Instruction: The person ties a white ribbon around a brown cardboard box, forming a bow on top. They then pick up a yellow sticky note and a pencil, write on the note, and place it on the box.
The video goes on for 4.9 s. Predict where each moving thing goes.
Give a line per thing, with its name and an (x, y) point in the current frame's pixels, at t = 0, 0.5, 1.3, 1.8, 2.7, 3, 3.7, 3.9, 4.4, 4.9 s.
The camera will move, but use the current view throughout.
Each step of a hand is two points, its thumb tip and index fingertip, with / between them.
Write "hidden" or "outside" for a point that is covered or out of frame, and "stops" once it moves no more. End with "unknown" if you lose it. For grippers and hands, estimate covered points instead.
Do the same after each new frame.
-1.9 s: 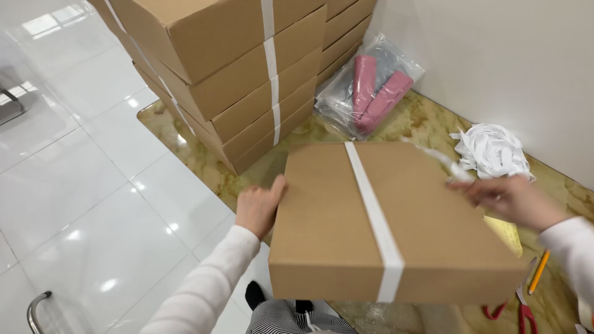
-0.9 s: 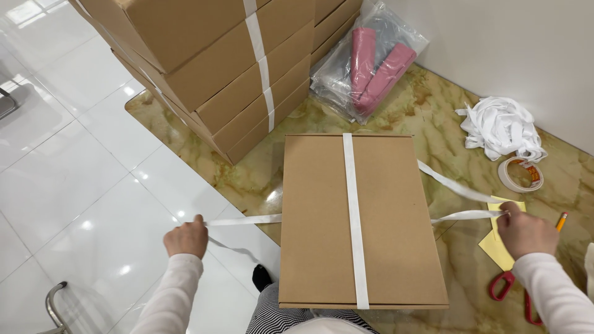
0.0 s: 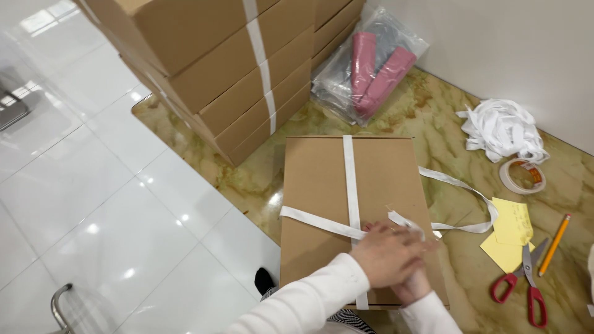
long white ribbon: (355, 230) (360, 227) (352, 208) (353, 210) (353, 207) (354, 208) (353, 210) (352, 211) (351, 209) (358, 208)
left hand: (420, 264)/(436, 246) (378, 227)/(369, 232) (350, 205)/(344, 215) (339, 208)/(337, 218) (336, 211)/(334, 212) (326, 200)/(323, 199) (384, 250)/(378, 217) (385, 250)/(378, 216) (386, 244)/(381, 218) (387, 217)/(393, 241)
right hand: (393, 233)/(389, 224) (468, 232)/(433, 232) (396, 184)/(379, 177) (406, 201)/(390, 202) (436, 207)/(440, 206) (464, 209)/(470, 211) (469, 213)/(470, 242) (454, 217)/(455, 245) (505, 216)/(498, 212) (343, 250)/(335, 252)

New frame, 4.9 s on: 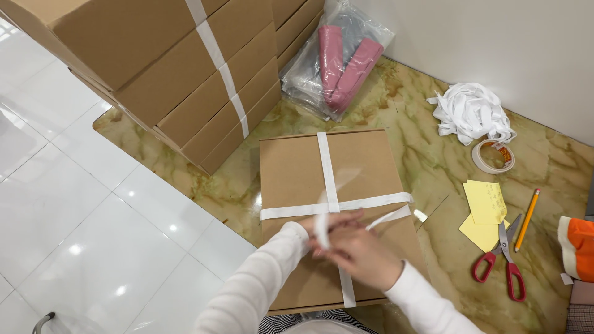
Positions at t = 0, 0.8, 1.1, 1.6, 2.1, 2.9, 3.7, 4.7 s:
left hand: (365, 212)/(373, 235) (332, 219)/(339, 210) (307, 224)/(315, 232) (299, 228)/(296, 204) (292, 229)/(303, 218) (319, 244)/(320, 257) (313, 231)/(314, 232) (231, 229)/(229, 228)
right hand: (322, 252)/(315, 255) (309, 285)/(297, 265) (361, 229)/(352, 208) (323, 233)/(324, 237) (327, 216)/(343, 235) (325, 245)/(319, 240) (370, 222)/(373, 221) (369, 212)/(366, 208)

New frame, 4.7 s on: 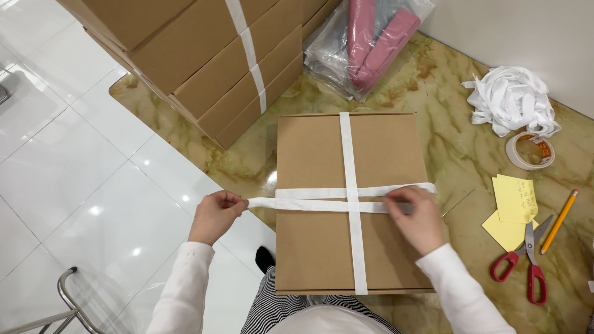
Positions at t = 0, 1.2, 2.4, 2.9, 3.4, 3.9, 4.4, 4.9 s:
long white ribbon: (353, 199) (352, 199) (357, 198) (355, 195) (356, 197) (357, 194) (355, 193) (352, 186)
left hand: (245, 207)/(244, 206) (269, 196)/(269, 207) (390, 161)/(375, 156) (380, 145)/(365, 129) (379, 144)/(382, 157) (366, 164)/(367, 170) (367, 146)/(368, 161) (265, 164)/(276, 169)
right hand: (389, 202)/(387, 198) (443, 191)/(459, 194) (378, 161)/(372, 150) (372, 162)/(367, 161) (363, 166)/(358, 160) (372, 165)/(374, 179) (373, 166)/(366, 168) (411, 179)/(406, 175)

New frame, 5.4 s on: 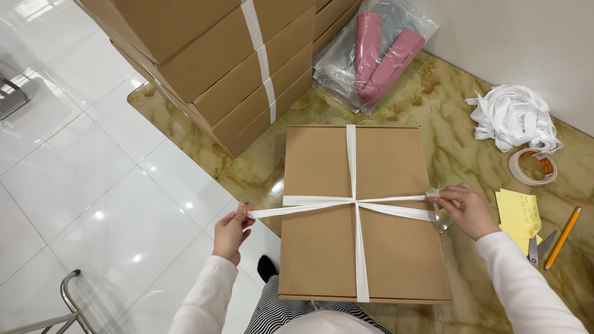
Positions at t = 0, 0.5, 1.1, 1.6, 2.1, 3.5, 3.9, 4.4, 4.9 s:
left hand: (242, 205)/(251, 210) (293, 247)/(286, 241) (287, 237)/(288, 231) (289, 240)/(286, 235) (268, 230)/(263, 223) (336, 186)/(345, 221) (318, 206)/(340, 215) (339, 210)/(352, 205) (345, 207)/(353, 209)
right hand: (436, 199)/(429, 196) (425, 212)/(421, 216) (432, 202)/(424, 209) (427, 193)/(424, 198) (449, 210)/(431, 214) (375, 198)/(378, 193) (374, 183)/(385, 191) (377, 184)/(386, 206) (372, 177)/(373, 182)

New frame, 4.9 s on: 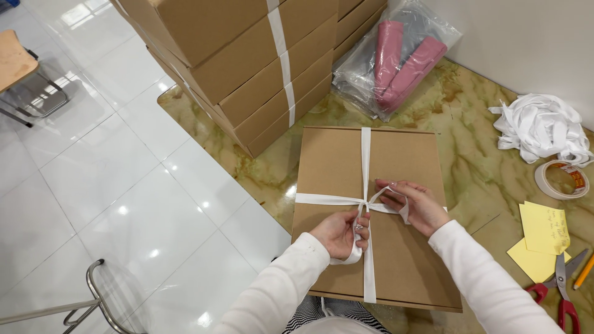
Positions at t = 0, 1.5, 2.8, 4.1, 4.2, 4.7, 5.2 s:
left hand: (358, 212)/(367, 214) (369, 225)/(352, 226) (371, 190)/(369, 187) (370, 204)/(357, 180) (366, 203)/(360, 179) (363, 204)/(361, 186) (361, 194)/(365, 189)
right hand: (387, 183)/(387, 188) (378, 188)/(376, 186) (375, 192)/(375, 184) (368, 188)/(370, 183) (370, 189)/(371, 185) (372, 207)/(372, 201) (371, 199)/(376, 205)

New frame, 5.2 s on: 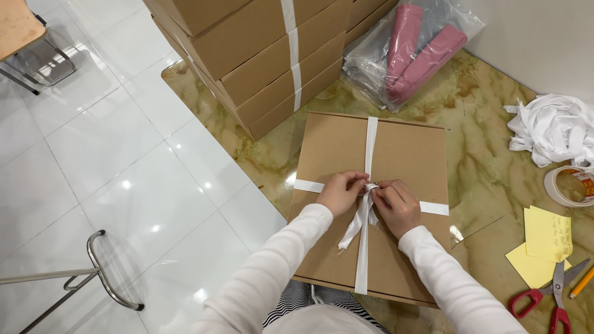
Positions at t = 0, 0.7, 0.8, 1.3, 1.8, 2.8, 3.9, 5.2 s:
left hand: (365, 183)/(369, 179) (341, 198)/(344, 198) (339, 198)/(341, 197) (348, 217)/(349, 203) (365, 216)/(370, 199) (361, 215)/(364, 188) (284, 225)/(280, 210) (306, 141)/(313, 127)
right hand: (374, 189)/(379, 195) (385, 198)/(394, 199) (385, 199)/(394, 198) (395, 208)/(399, 204) (397, 203)/(399, 198) (381, 219)/(381, 216) (450, 243)/(461, 232) (395, 237)/(398, 232)

